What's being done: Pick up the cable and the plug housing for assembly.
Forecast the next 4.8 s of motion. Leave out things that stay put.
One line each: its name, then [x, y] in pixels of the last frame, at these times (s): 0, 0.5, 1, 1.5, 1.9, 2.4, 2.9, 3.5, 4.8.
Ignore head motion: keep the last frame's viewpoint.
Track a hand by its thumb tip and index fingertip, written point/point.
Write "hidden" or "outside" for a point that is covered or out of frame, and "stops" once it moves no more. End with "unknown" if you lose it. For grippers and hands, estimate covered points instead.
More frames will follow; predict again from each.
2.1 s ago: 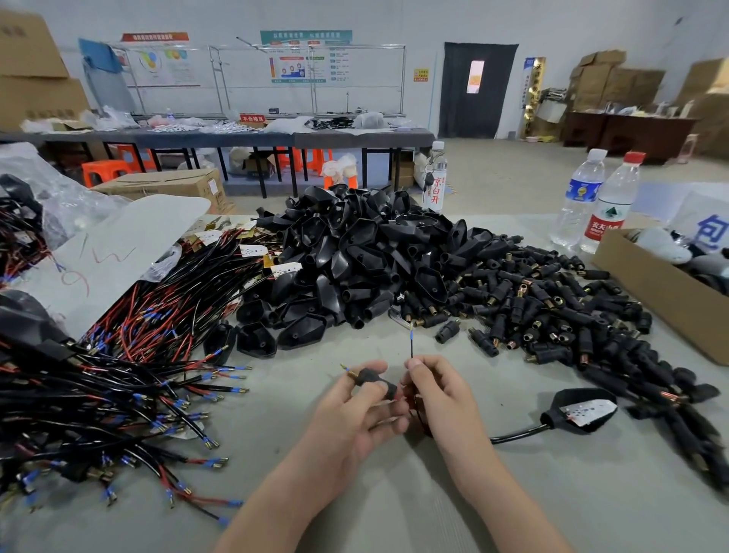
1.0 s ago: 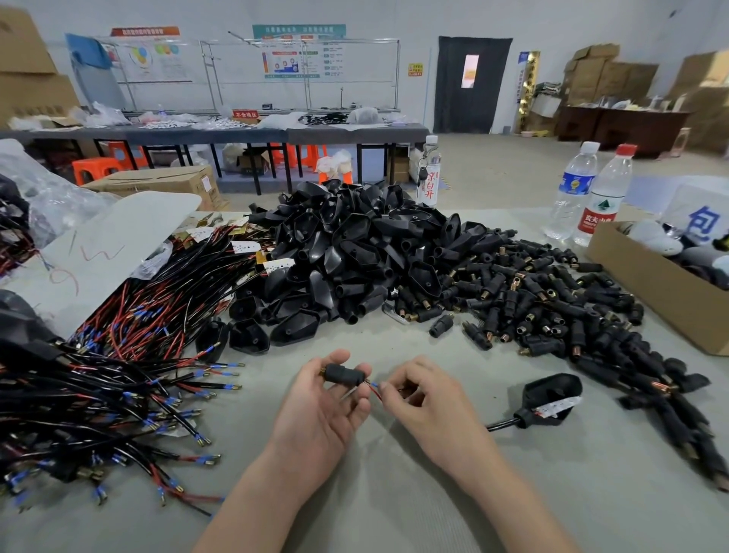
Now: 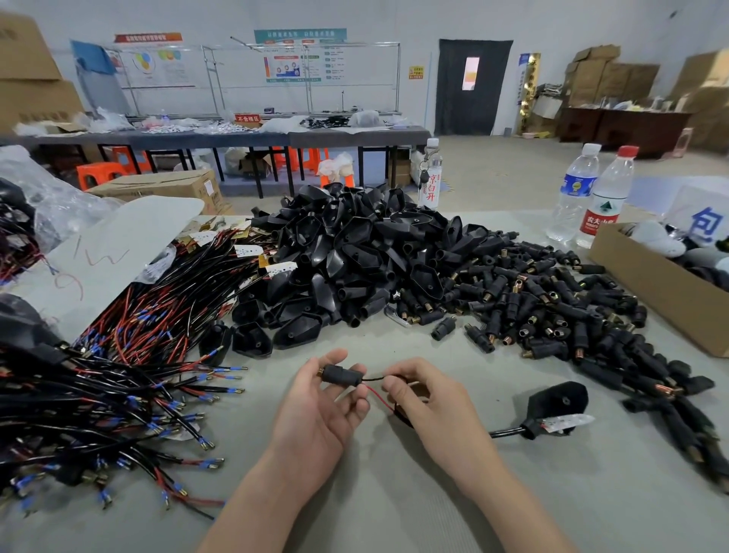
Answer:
black rubber stem with brass thread: [341, 376] [341, 375] [344, 378] [346, 377] [341, 377] [340, 377] [355, 380] [354, 374] [348, 367]
black plastic housing: [556, 406] [557, 408] [556, 408] [556, 410] [554, 411] [543, 412] [540, 412] [543, 415] [528, 414]
black and red cable with white LED board: [431, 424] [427, 422] [430, 420] [421, 417] [414, 413] [409, 408] [409, 401] [408, 394] [393, 382]
left hand: [327, 355]/[349, 352] [328, 355]/[348, 352] [325, 354]/[352, 357] [321, 350]/[351, 354] [320, 353]/[345, 357] [323, 356]/[347, 359] [338, 355]/[363, 361] [339, 352]/[363, 354] [332, 356]/[350, 345]
right hand: [384, 377]/[382, 381] [383, 381]/[380, 382] [376, 393]/[374, 394] [372, 400]/[365, 386] [372, 399]/[365, 393] [374, 403]/[370, 383] [381, 397]/[375, 390] [380, 393]/[384, 393] [380, 392]/[382, 376]

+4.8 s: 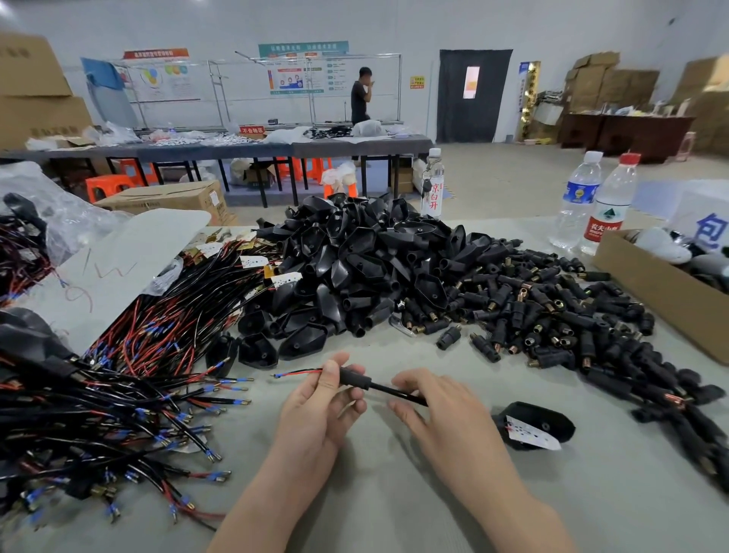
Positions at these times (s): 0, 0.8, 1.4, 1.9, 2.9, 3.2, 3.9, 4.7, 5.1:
black rubber stem with brass thread: [353, 379] [361, 379] [362, 378] [340, 373] [332, 374] [329, 381] [385, 394] [370, 392] [367, 376]
black plastic housing: [535, 425] [505, 412] [484, 406] [429, 398] [418, 402] [421, 404] [444, 409] [423, 408] [424, 412]
black and red cable with white LED board: [399, 393] [388, 390] [385, 385] [364, 380] [353, 382] [309, 374] [330, 367] [318, 377] [317, 364]
left hand: [338, 367]/[355, 356] [347, 365]/[355, 365] [347, 362]/[358, 364] [321, 361]/[332, 364] [303, 355]/[324, 352] [288, 357]/[304, 348] [312, 352]/[328, 350] [358, 377]/[364, 389] [355, 378]/[359, 356]
right hand: [385, 403]/[387, 387] [400, 399]/[396, 392] [403, 396]/[401, 391] [406, 399]/[401, 369] [408, 397]/[395, 378] [412, 401]/[396, 388] [380, 400]/[380, 386] [395, 414]/[391, 390] [408, 386]/[397, 379]

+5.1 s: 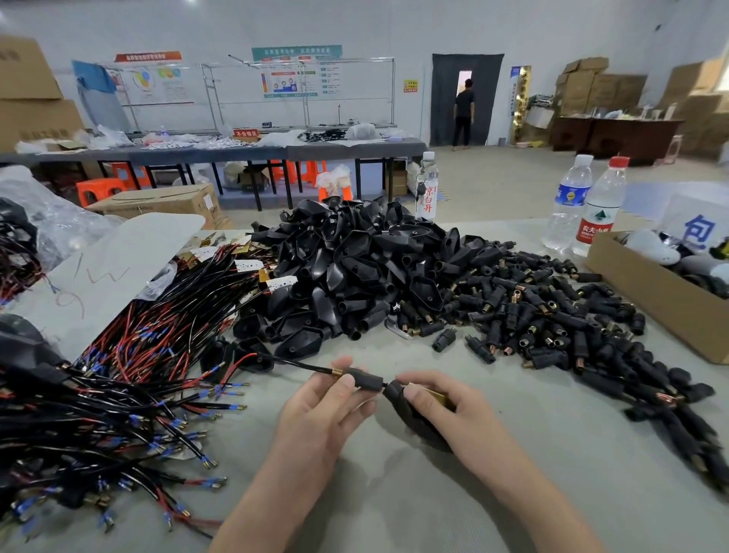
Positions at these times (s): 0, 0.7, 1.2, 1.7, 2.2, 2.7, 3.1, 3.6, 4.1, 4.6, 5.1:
black rubber stem with brass thread: [363, 380] [367, 381] [378, 389] [387, 392] [370, 392] [364, 385] [364, 384] [357, 388] [357, 394] [357, 401] [354, 402]
black plastic housing: [420, 415] [428, 430] [431, 427] [434, 424] [418, 418] [411, 397] [414, 396] [404, 397] [402, 401] [403, 413] [403, 415]
black and red cable with white LED board: [313, 368] [321, 354] [323, 361] [333, 366] [317, 370] [304, 372] [300, 374] [298, 378] [298, 385] [299, 386] [291, 385]
left hand: [351, 381]/[355, 360] [353, 382]/[366, 357] [373, 388]/[382, 370] [381, 398]/[392, 373] [353, 379]/[363, 369] [336, 373]/[339, 363] [328, 373]/[331, 365] [320, 372]/[328, 372] [323, 376]/[332, 377] [324, 378]/[331, 380] [309, 375]/[321, 389]
right hand: [404, 389]/[393, 382] [403, 398]/[392, 406] [404, 388]/[393, 404] [430, 372]/[424, 400] [421, 365]/[410, 398] [411, 378]/[402, 389] [421, 369]/[407, 382] [410, 392]/[404, 388] [412, 406]/[405, 408] [430, 419]/[405, 428] [411, 410]/[395, 411]

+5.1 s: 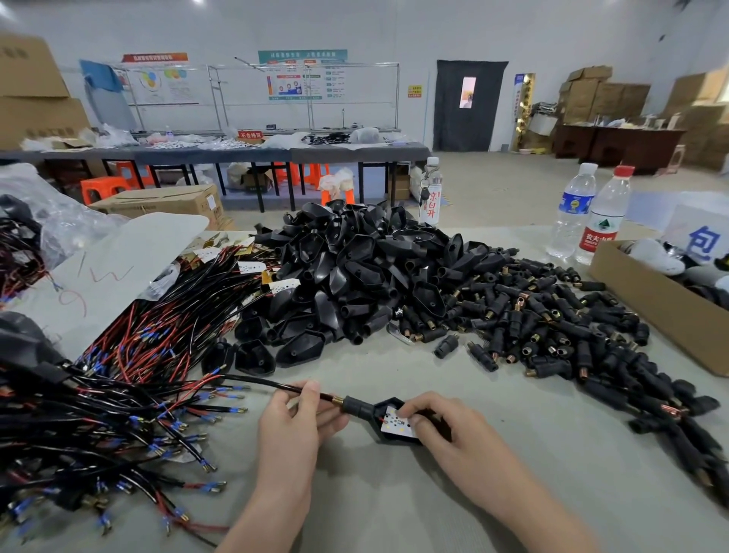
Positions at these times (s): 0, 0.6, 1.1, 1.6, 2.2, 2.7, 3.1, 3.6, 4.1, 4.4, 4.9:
black rubber stem with brass thread: [355, 407] [348, 392] [161, 325] outside hidden hidden hidden hidden hidden hidden hidden
black plastic housing: [404, 421] [399, 399] [250, 260] outside outside stops
black and red cable with white LED board: [293, 389] [275, 386] [153, 343] [1, 288] hidden hidden hidden hidden hidden hidden hidden
black plastic housing: [301, 349] [301, 349] [301, 349] [301, 349] [301, 349] [301, 349] [285, 357] [265, 368] [267, 370] [268, 368] [285, 344]
black and red cable with white LED board: hidden hidden hidden hidden hidden hidden hidden [208, 328] [235, 326] stops
left hand: [312, 379]/[323, 393] [292, 372]/[330, 406] [198, 298]/[193, 262] outside [158, 303]/[168, 301] [199, 305]/[190, 314] [244, 253]/[243, 254] [209, 320]/[215, 324] [225, 271]/[226, 266] [219, 280]/[229, 269] [262, 295]/[257, 301]
right hand: [413, 417]/[397, 418] [410, 396]/[399, 381] [149, 235]/[130, 184] [98, 267]/[141, 214] [318, 326]/[320, 300] [315, 325]/[311, 306] [260, 355]/[269, 338] [286, 348]/[284, 341] [287, 353]/[296, 360] [293, 353]/[300, 364] [308, 338]/[307, 345]

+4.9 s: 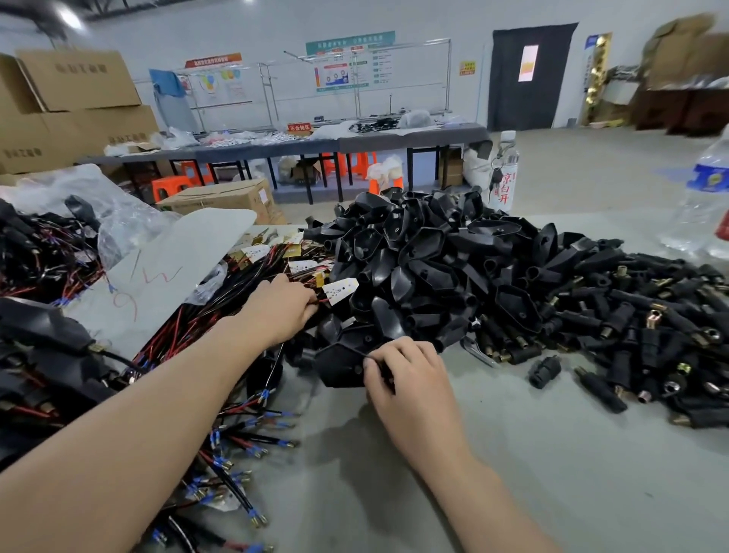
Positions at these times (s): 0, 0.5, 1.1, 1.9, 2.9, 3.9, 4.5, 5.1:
black plastic housing: [342, 364] [438, 346] [645, 464] [657, 471] [597, 483] [526, 508] [506, 500] [517, 504]
black and red cable with white LED board: [285, 331] [294, 167] [347, 461] [387, 472] outside [460, 546] [556, 497] [599, 504]
left hand: [313, 301]/[308, 307] [305, 16]/[329, 29] [319, 458]/[331, 488] [474, 426]/[478, 427] [530, 500]/[531, 517] [568, 524]/[545, 473] [551, 538]/[511, 466] [534, 507]/[545, 465]
right hand: [369, 360]/[368, 366] [457, 361]/[445, 354] [644, 451]/[616, 441] [690, 459]/[625, 433] [642, 473]/[597, 423] [584, 455]/[555, 444] [677, 430]/[643, 421] outside/[707, 417]

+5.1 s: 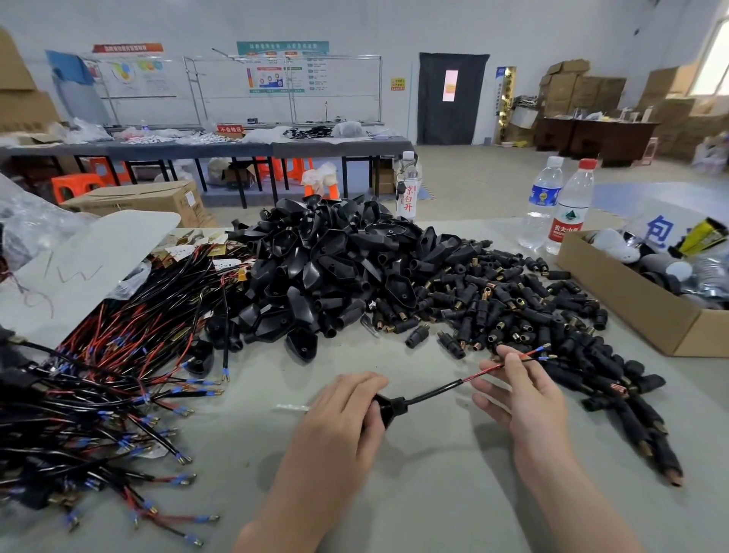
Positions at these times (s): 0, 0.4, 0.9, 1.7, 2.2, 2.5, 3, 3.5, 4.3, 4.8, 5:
black plastic housing: [374, 413] [370, 418] [367, 416] [366, 413] [357, 418] [354, 417] [336, 413] [280, 407] [233, 438] [197, 444] [191, 443]
black and red cable with white LED board: [416, 399] [431, 412] [427, 418] [431, 423] [478, 431] [479, 434] [450, 428] [377, 411] [321, 421] [296, 443] [284, 447]
left hand: [378, 407]/[390, 382] [295, 382]/[310, 381] [312, 395]/[309, 417] [294, 386]/[308, 366] [346, 400]/[352, 396] [341, 403]/[348, 398] [322, 398]/[336, 382] [274, 402]/[291, 375] [370, 413]/[379, 421] [387, 410]/[394, 411] [371, 402]/[377, 401]
right hand: [511, 353]/[494, 347] [513, 363]/[508, 355] [399, 415]/[382, 395] [386, 425]/[379, 392] [383, 425]/[371, 400] [381, 426]/[370, 399] [383, 430]/[377, 400] [415, 414]/[413, 408] [411, 405]/[403, 415] [414, 392]/[406, 383] [458, 373]/[455, 348]

